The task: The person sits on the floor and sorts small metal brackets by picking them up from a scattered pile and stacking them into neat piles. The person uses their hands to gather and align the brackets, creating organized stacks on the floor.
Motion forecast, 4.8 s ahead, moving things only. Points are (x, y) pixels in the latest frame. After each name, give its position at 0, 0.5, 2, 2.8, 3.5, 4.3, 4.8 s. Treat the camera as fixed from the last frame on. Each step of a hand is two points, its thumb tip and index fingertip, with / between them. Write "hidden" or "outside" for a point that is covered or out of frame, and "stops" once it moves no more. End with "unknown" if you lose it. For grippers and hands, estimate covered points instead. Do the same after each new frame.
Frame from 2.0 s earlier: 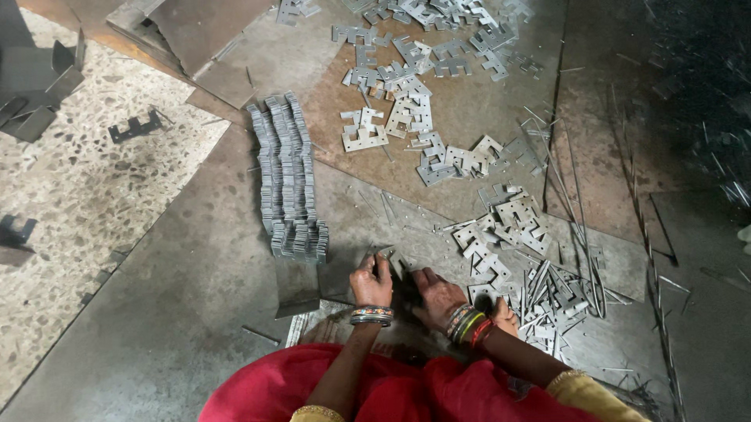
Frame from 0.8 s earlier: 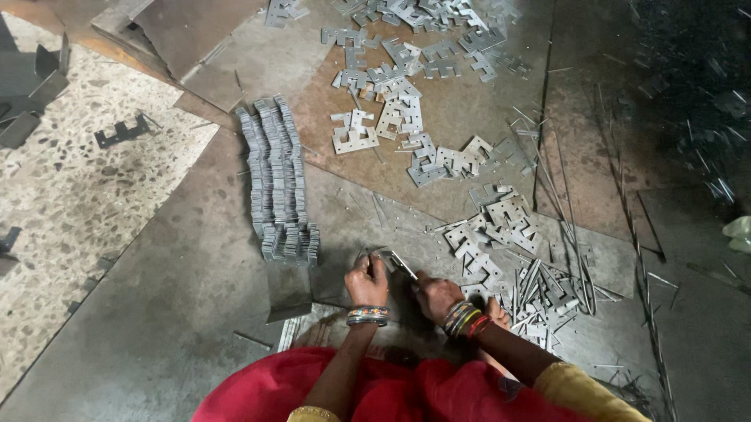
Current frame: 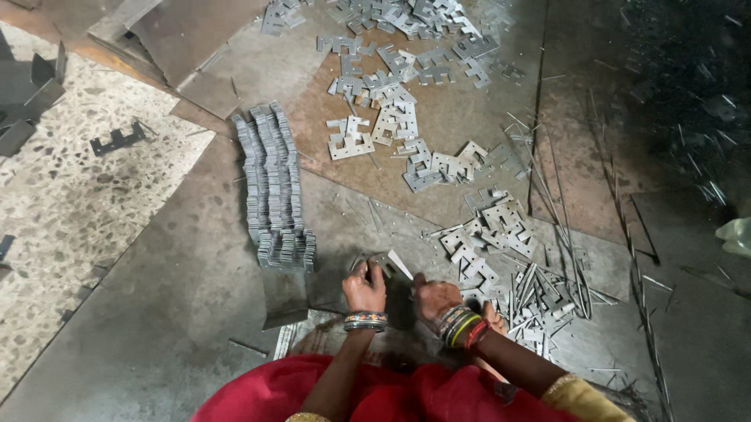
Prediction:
right hand: (414, 291)/(417, 269) (418, 279)/(424, 256) (448, 282)/(449, 258) (404, 281)/(407, 262) (409, 285)/(409, 261) (424, 294)/(427, 288) (416, 282)/(416, 267)

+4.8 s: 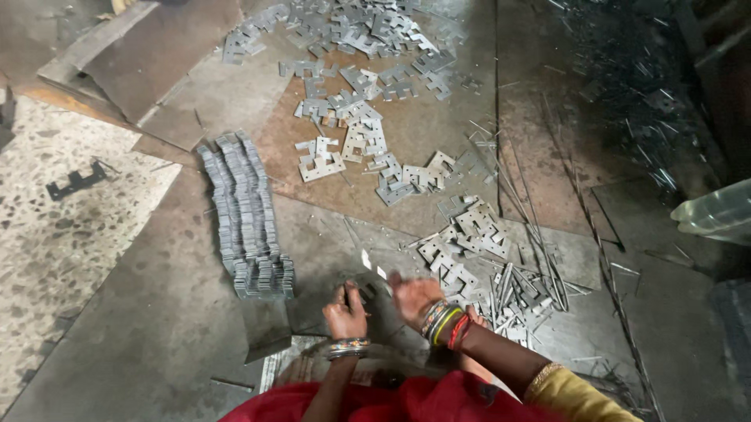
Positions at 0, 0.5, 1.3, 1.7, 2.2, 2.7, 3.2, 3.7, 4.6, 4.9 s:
E-shaped metal bracket stack: hidden hidden hidden (353, 262) (353, 262) (353, 262) (353, 262) (353, 262) (331, 285) (319, 294)
E-shaped metal bracket: hidden hidden hidden hidden (381, 236) (381, 236) (381, 236) (381, 236) (351, 256) hidden
left hand: (351, 283)/(354, 294) (351, 281)/(353, 290) (353, 277)/(358, 287) (342, 279)/(340, 287) (346, 281)/(344, 290) (353, 283)/(351, 291) (354, 284)/(352, 292) (355, 286)/(351, 293) (312, 283)/(328, 277) (305, 286)/(326, 281)
right hand: (399, 294)/(398, 278) (399, 287)/(400, 263) (417, 291)/(415, 284) (452, 270)/(464, 253) (461, 273)/(461, 260) (470, 265)/(459, 251) (496, 231)/(491, 227) (493, 221)/(499, 213) (364, 265)/(354, 252) (372, 267)/(358, 255)

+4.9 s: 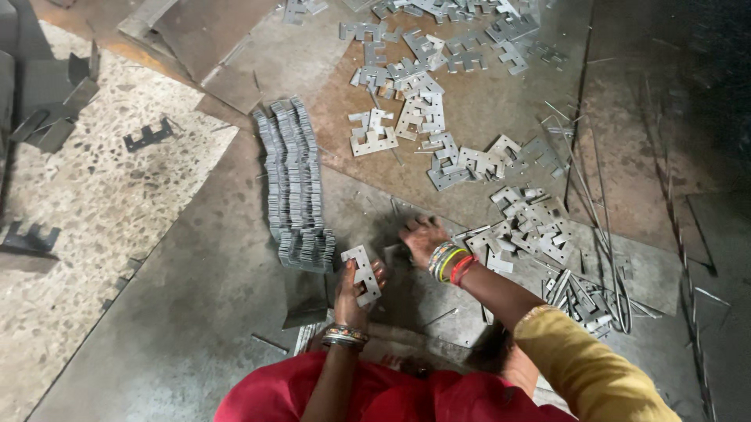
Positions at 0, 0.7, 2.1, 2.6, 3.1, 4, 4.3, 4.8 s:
E-shaped metal bracket stack: (361, 274) (371, 282) (381, 276) (399, 274) (383, 267) (387, 274) (388, 276) (396, 283)
E-shaped metal bracket: hidden (498, 272) (425, 261) (419, 273) hidden hidden hidden hidden
left hand: (347, 263)/(368, 260) (340, 263)/(371, 256) (383, 275)/(376, 264) (383, 265)/(391, 264) (388, 264)/(395, 259) (401, 276)/(394, 265) (398, 278)/(391, 265) (394, 278)/(398, 261)
right hand: (416, 251)/(403, 238) (401, 283)/(401, 256) (439, 262)/(433, 247) (435, 284)/(429, 270) (450, 279)/(439, 263) (532, 290)/(530, 280) (550, 247)/(548, 240) (485, 284)/(504, 275)

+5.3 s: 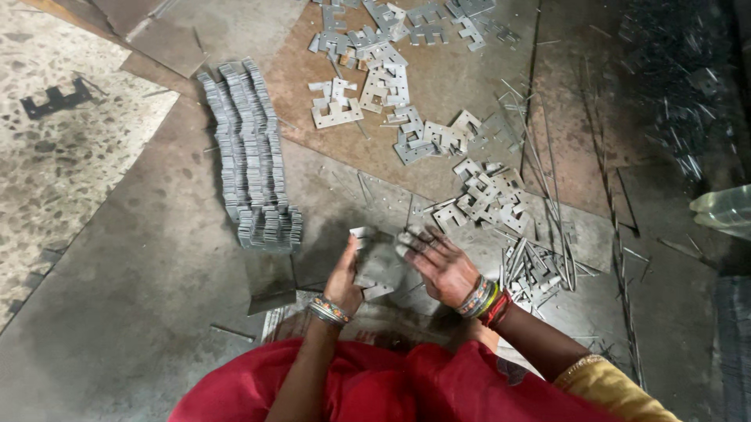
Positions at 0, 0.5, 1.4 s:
E-shaped metal bracket stack: (378, 260) (379, 266) (269, 249)
left hand: (356, 244)/(377, 246) (370, 276)/(365, 255) (267, 265)/(210, 226)
right hand: (434, 268)/(410, 248) (408, 279)/(391, 252) (299, 256)/(303, 207)

